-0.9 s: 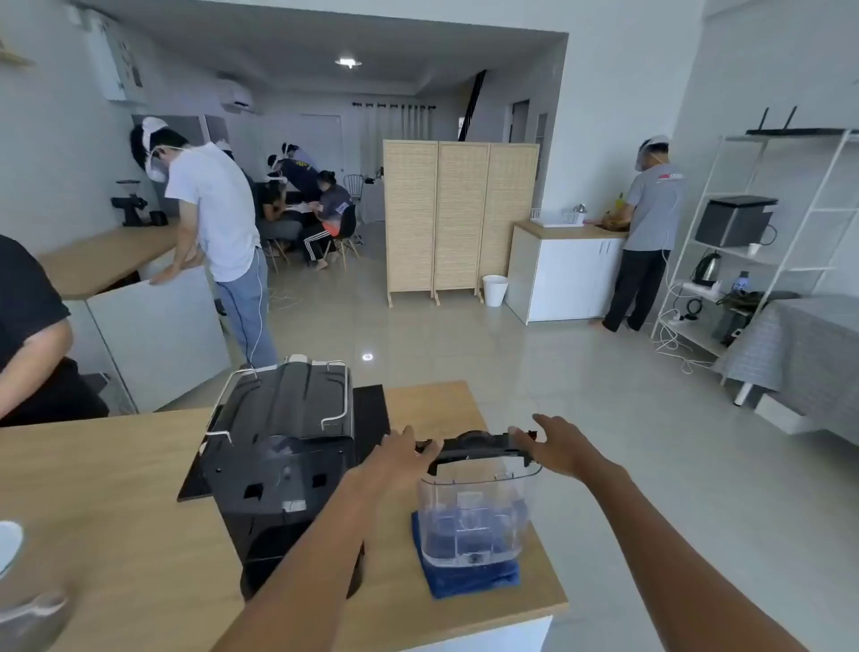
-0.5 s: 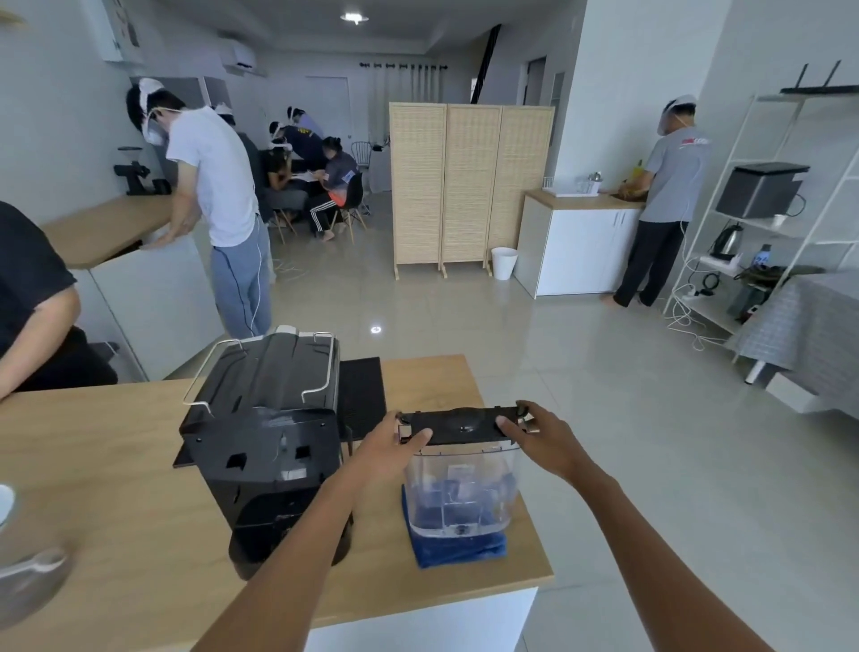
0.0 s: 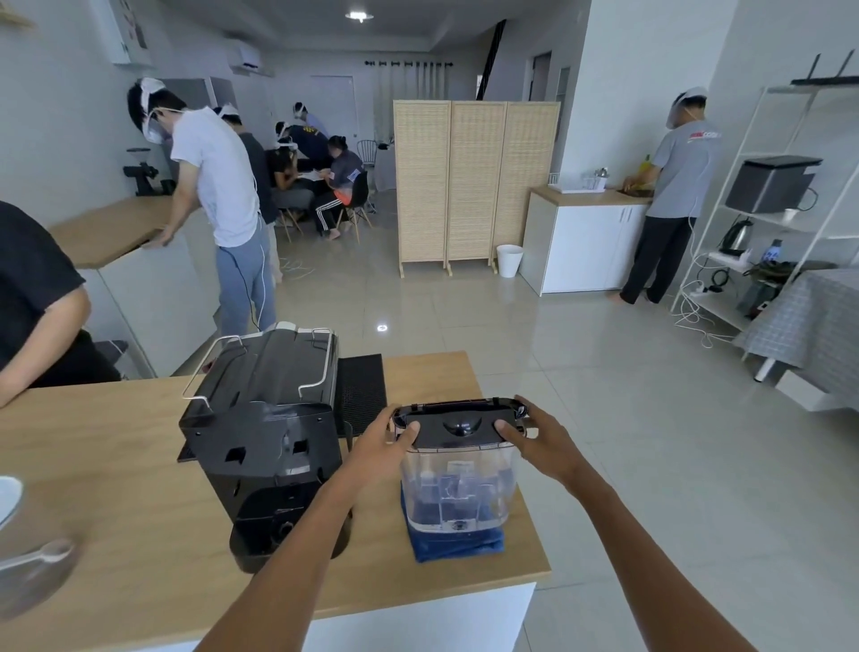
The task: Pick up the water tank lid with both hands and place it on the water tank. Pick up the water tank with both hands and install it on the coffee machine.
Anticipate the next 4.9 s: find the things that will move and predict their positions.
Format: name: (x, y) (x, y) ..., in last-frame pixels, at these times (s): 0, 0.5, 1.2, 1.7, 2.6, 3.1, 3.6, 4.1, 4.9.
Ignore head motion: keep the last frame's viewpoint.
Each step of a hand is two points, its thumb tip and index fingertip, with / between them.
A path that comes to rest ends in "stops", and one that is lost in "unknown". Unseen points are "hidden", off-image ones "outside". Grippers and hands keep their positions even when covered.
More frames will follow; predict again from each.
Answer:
black water tank lid: (460, 423) (461, 422) (459, 413) (460, 415) (460, 428) (459, 428) (459, 426) (453, 411) (293, 436)
clear plastic water tank: (459, 485) (459, 485) (459, 485) (459, 485) (459, 485) (458, 488) (458, 486) (452, 466) (311, 501)
left hand: (419, 423)/(404, 404) (417, 422)/(404, 388) (426, 411)/(414, 396) (402, 388)/(411, 399) (439, 445)/(421, 399) (441, 471)/(420, 410) (438, 472)/(417, 413) (419, 455)/(402, 392) (260, 499)/(223, 422)
right hand: (495, 422)/(509, 400) (501, 421)/(518, 377) (511, 414)/(516, 377) (521, 402)/(514, 379) (489, 440)/(500, 394) (485, 474)/(502, 408) (487, 481)/(503, 411) (482, 459)/(503, 392) (328, 491)/(356, 401)

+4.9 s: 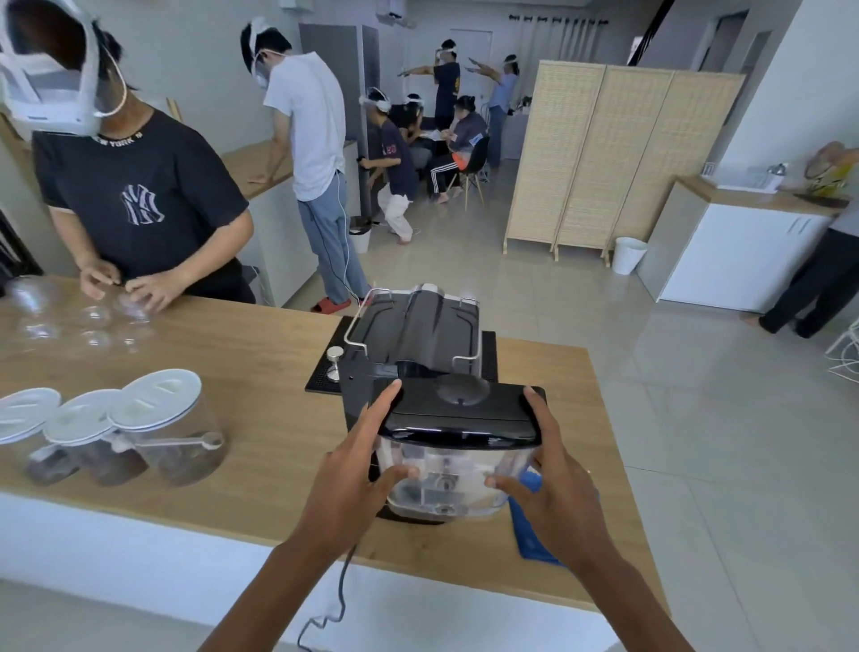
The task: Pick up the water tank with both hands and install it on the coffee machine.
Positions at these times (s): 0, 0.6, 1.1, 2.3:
black water tank lid: (462, 411) (401, 395) (402, 387) (402, 387)
clear plastic water tank: (452, 475) (379, 452) (376, 444) (380, 444)
left hand: (423, 465)/(397, 380) (362, 437)/(342, 364) (363, 424)/(342, 356) (364, 425)/(329, 361)
right hand: (487, 476)/(530, 391) (413, 453)/(465, 378) (417, 442)/(473, 375) (422, 441)/(477, 386)

